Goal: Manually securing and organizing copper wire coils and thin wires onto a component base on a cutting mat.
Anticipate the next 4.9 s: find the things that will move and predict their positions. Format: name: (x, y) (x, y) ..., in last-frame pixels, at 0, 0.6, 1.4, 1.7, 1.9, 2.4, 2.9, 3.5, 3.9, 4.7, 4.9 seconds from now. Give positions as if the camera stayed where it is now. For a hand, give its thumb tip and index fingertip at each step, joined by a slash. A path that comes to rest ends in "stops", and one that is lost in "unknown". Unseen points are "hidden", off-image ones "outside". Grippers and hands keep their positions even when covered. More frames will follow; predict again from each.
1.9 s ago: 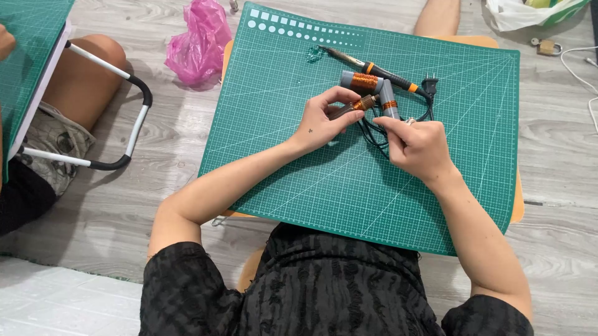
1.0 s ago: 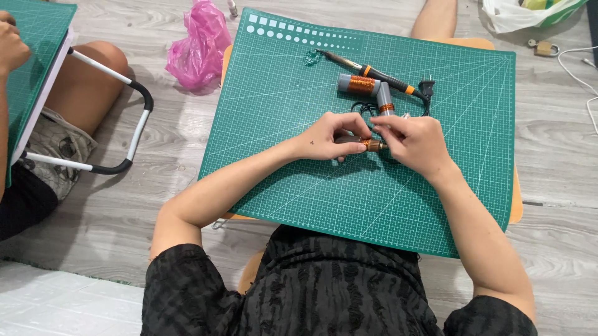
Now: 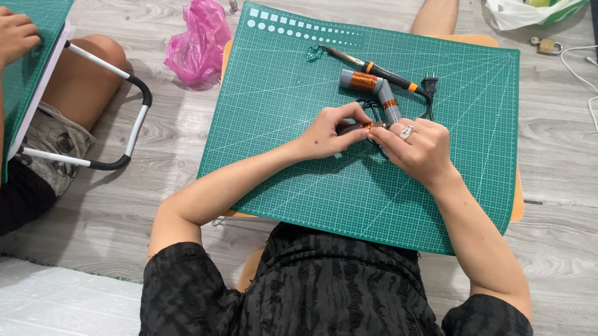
brown cylindrical component with copper coil: (367, 127) (361, 111) (366, 140) (366, 145) (365, 146) (367, 126) (362, 115) (363, 137) (365, 144) (363, 126) (361, 117)
left hand: (368, 130)/(369, 124) (358, 107)/(362, 103) (364, 139)/(367, 124) (365, 148)/(367, 130) (366, 148)/(370, 139) (367, 128)/(368, 123) (358, 111)/(363, 108) (366, 145)/(367, 132) (366, 154)/(364, 138) (367, 135)/(365, 121) (364, 128)/(360, 111)
right hand: (378, 130)/(378, 130) (389, 123)/(372, 121) (381, 127)/(376, 124) (377, 123)/(381, 126) (376, 126)/(382, 129) (376, 126)/(382, 131) (378, 123)/(374, 127) (380, 129)/(376, 130) (379, 122)/(381, 126) stops

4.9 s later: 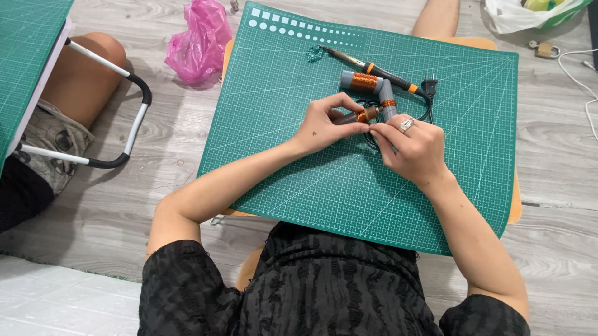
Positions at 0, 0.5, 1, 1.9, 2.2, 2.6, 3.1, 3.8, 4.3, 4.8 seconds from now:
brown cylindrical component with copper coil: (362, 117) (359, 121) (364, 148) (364, 127) (360, 112) (360, 113) (361, 133) (365, 135) (362, 130) (362, 129)
left hand: (364, 128)/(361, 111) (361, 132)/(360, 116) (366, 156)/(366, 141) (369, 134)/(369, 120) (363, 122)/(362, 103) (363, 122)/(363, 104) (363, 144)/(365, 122) (365, 132)/(367, 128) (368, 144)/(365, 124) (365, 139)/(366, 120)
right hand: (377, 124)/(379, 127) (378, 128)/(374, 130) (377, 125)/(380, 127) (374, 129)/(377, 132) (380, 125)/(373, 125) (383, 130)/(371, 130) (387, 130)/(376, 121) (381, 138)/(376, 127) (380, 135)/(378, 127) (378, 133)/(380, 124)

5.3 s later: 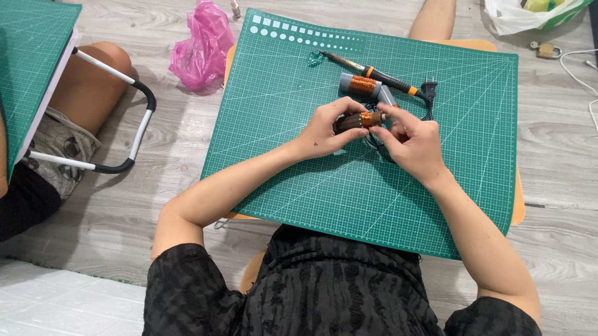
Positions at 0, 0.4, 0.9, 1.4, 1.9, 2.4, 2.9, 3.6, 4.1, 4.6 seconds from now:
left hand: (367, 133)/(366, 113) (369, 130)/(370, 112) (369, 138)/(370, 116) (366, 131)/(370, 112) (358, 120)/(371, 112) (365, 123)/(366, 111) (356, 114)/(365, 128) (356, 111)/(369, 115) (356, 113)/(373, 121) (361, 118)/(367, 109)
right hand: (375, 127)/(377, 107) (376, 130)/(369, 105) (375, 127)/(376, 114) (377, 128)/(377, 115) (379, 126)/(375, 121) (383, 120)/(378, 115) (378, 122)/(371, 117) (378, 124)/(366, 102) (373, 128)/(362, 108) (381, 123)/(372, 112)

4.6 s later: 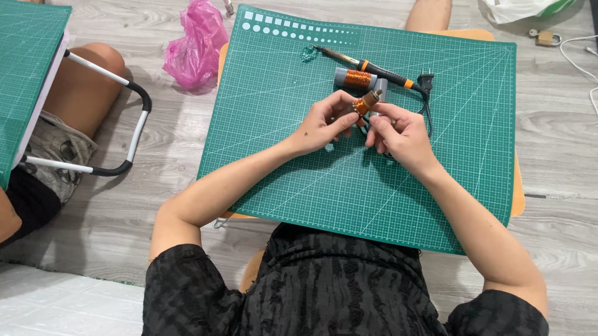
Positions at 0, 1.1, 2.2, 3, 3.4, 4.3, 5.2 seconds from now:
brown cylindrical component with copper coil: (361, 106) (359, 113) (363, 149) (362, 118) (358, 110) (355, 111) (360, 122)
left hand: (356, 115)/(362, 105) (358, 124)/(361, 107) (363, 156)/(363, 128) (361, 121)/(363, 114) (355, 109)/(356, 102) (354, 116)/(354, 104) (360, 136)/(362, 115)
right hand: (377, 118)/(367, 108) (367, 124)/(367, 124) (371, 124)/(373, 124) (373, 120)/(370, 124) (375, 121)/(367, 124) (373, 123)/(365, 122) (373, 128)/(368, 111)

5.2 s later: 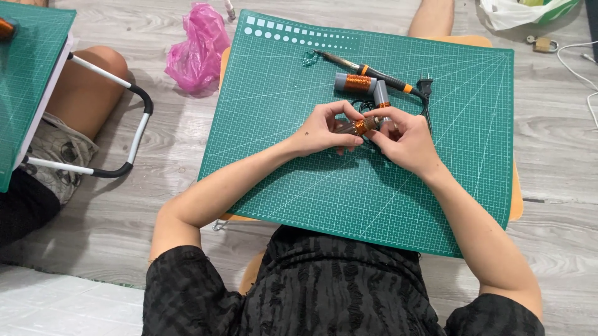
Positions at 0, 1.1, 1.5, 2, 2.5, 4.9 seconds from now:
brown cylindrical component with copper coil: (359, 127) (358, 124) (359, 125) (354, 115) (353, 111) (355, 117)
left hand: (359, 141)/(361, 120) (359, 131)/(357, 124) (360, 133)/(355, 124) (350, 118)/(351, 125) (352, 112)/(349, 126) (357, 122)/(352, 127)
right hand: (372, 133)/(367, 116) (365, 132)/(366, 117) (366, 131)/(366, 118) (369, 124)/(368, 121) (365, 130)/(362, 131) unknown

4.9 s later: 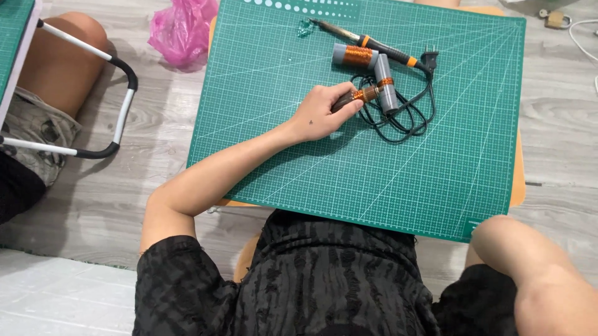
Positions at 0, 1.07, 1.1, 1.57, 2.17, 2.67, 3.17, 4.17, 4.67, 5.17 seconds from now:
brown cylindrical component with copper coil: (357, 96) (358, 97) (357, 96) (357, 96) (359, 86) (358, 83) (348, 77) (346, 66) (349, 72) (351, 74)
left hand: (359, 101)/(353, 107) (360, 102)/(352, 108) (360, 101)/(353, 108) (360, 100)/(354, 108) (359, 93)/(356, 100) (358, 88)/(352, 94) (353, 81)/(348, 90) (350, 68)/(347, 90) (353, 73)/(345, 98) (353, 78)/(347, 99)

